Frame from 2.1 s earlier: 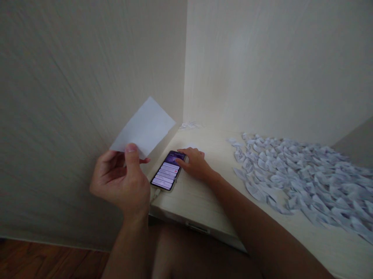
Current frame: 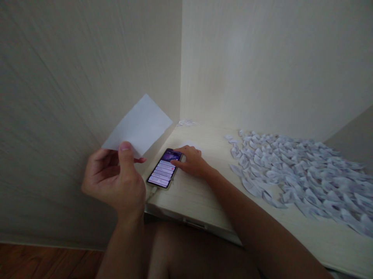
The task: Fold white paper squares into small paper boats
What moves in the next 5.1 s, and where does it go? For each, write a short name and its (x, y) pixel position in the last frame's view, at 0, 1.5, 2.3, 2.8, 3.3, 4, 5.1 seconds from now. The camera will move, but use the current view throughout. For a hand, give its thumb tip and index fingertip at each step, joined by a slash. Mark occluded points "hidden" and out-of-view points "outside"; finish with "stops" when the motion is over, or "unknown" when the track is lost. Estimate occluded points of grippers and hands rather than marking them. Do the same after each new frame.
white paper sheet: (139, 127) (139, 127) (139, 128) (153, 130) (203, 151) (225, 162) (217, 164)
left hand: (129, 144)/(121, 149) (129, 144)/(120, 150) (128, 145)/(120, 148) (144, 141)/(131, 139) (191, 159)/(183, 142) (222, 166)/(221, 165) (218, 165)/(209, 151)
right hand: (171, 160)/(172, 151) (163, 170)/(169, 150) (157, 183)/(162, 152) (179, 145)/(181, 138) (215, 143)/(211, 147) (219, 157)/(220, 163) (221, 160)/(217, 156)

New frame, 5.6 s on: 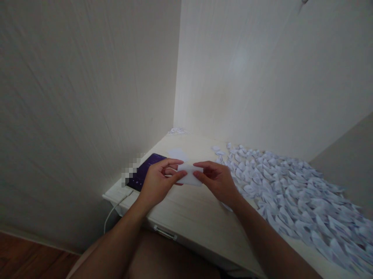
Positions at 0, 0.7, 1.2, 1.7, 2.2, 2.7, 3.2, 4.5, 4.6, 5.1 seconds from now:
white paper sheet: (189, 174) (189, 176) (189, 177) (189, 178) (190, 182) (191, 184) (196, 183) (198, 175) (199, 174) (202, 173)
left hand: (188, 171)/(184, 164) (186, 172)/(184, 167) (186, 172)/(184, 168) (186, 172)/(184, 169) (188, 175)/(186, 173) (191, 175)/(188, 169) (195, 176)/(189, 169) (201, 178)/(189, 160) (202, 179)/(189, 161) (206, 184)/(190, 161)
right hand: (193, 172)/(192, 166) (194, 173)/(192, 168) (194, 172)/(192, 170) (194, 172)/(192, 172) (193, 174)/(191, 176) (192, 176)/(190, 181) (192, 170)/(193, 177) (200, 164)/(201, 172) (202, 164)/(201, 171) (205, 160)/(205, 168)

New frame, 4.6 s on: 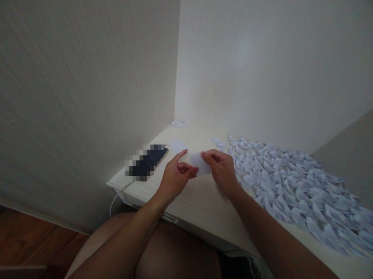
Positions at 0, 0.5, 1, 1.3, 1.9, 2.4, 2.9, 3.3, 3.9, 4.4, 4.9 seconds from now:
white paper sheet: (199, 164) (201, 162) (201, 165) (201, 165) (203, 163) (195, 156) (196, 157) (195, 159) (194, 160) (193, 162) (193, 163)
left hand: (201, 168)/(189, 151) (205, 172)/(190, 151) (201, 165)/(198, 176) (196, 163)/(196, 171) (199, 169)/(202, 166) (194, 164)/(195, 162) (194, 162)/(192, 159) (192, 159)/(189, 154) (191, 159)/(190, 156) (191, 159)/(189, 154) (193, 159)/(192, 162)
right hand: (201, 153)/(201, 160) (205, 149)/(205, 157) (203, 152)/(204, 159) (202, 152)/(204, 159) (204, 152)/(203, 157) (199, 164)/(198, 162) (198, 157)/(200, 165) (195, 159)/(202, 160) (194, 160)/(198, 153) (193, 161)/(195, 161) (195, 160)/(196, 164)

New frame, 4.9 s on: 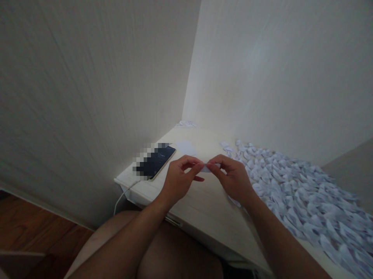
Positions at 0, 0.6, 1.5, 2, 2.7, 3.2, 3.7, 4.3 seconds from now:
left hand: (206, 163)/(203, 166) (208, 164)/(205, 165) (211, 164)/(209, 169) (216, 170)/(216, 177) (211, 166)/(211, 183) (205, 160)/(201, 159) stops
right hand: (207, 164)/(207, 168) (208, 161)/(208, 165) (210, 158)/(209, 162) (210, 158)/(209, 163) (209, 161)/(210, 169) (209, 162)/(205, 163) (205, 166)/(202, 164) (203, 167)/(201, 162)

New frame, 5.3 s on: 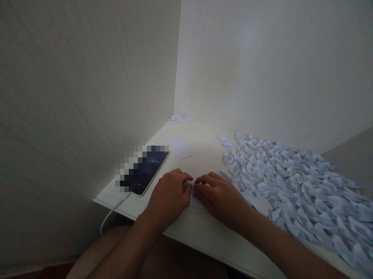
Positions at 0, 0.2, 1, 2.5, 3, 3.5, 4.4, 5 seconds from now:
white paper sheet: (192, 194) (190, 195) (191, 198) (193, 201) (194, 202) (186, 199) (199, 202) (197, 202)
left hand: (189, 183)/(193, 181) (188, 184)/(189, 180) (186, 190)/(196, 196) (185, 194)/(196, 197) (187, 202)/(196, 196) (178, 210)/(188, 200) (192, 209)/(198, 204) (193, 205)/(197, 204)
right hand: (197, 191)/(193, 192) (197, 197)/(192, 197) (196, 202)/(191, 196) (197, 202)/(193, 197) (200, 203)/(194, 199) (198, 198)/(193, 191) (200, 194)/(196, 181) (200, 189)/(198, 188)

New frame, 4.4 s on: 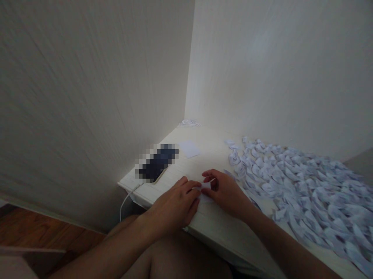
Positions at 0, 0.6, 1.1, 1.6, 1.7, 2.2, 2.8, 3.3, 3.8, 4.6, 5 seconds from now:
left hand: (197, 199)/(203, 196) (198, 196)/(202, 196) (196, 194)/(202, 196) (193, 193)/(201, 191) (192, 192)/(201, 191) (193, 191)/(200, 191) (194, 191)/(201, 191) (198, 200)/(202, 195) (199, 202)/(204, 194) (197, 189)/(201, 181) (199, 196)/(200, 187)
right hand: (205, 189)/(202, 176) (205, 184)/(204, 183) (208, 184)/(209, 189) (208, 191)/(201, 191) (208, 193)/(200, 193) (207, 194)/(197, 191) (204, 193)/(195, 195) (205, 193)/(196, 194) (207, 199)/(198, 195) (208, 215)/(201, 199) (210, 215)/(204, 201)

